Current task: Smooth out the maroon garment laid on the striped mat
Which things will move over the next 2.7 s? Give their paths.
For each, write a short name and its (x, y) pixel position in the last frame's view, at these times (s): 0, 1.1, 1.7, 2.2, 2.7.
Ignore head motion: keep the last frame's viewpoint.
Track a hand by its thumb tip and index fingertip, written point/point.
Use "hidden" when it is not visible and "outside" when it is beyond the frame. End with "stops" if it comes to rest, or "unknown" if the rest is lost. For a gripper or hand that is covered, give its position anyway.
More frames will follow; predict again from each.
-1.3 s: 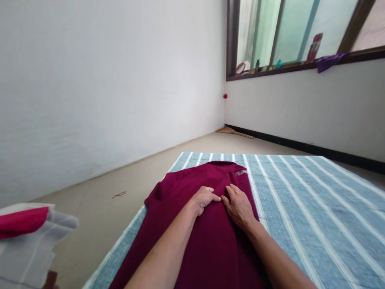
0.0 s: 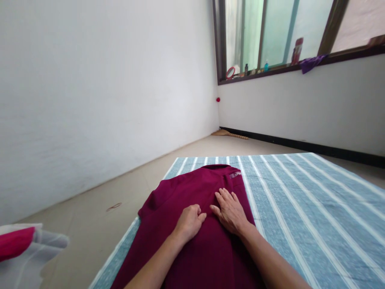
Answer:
left hand: (204, 215)/(201, 218) (233, 213)/(225, 198) (237, 216)/(227, 198) stops
right hand: (212, 206)/(215, 194) (220, 182)/(223, 185) (219, 178)/(221, 182) (225, 172)/(226, 168) (220, 173)/(220, 172)

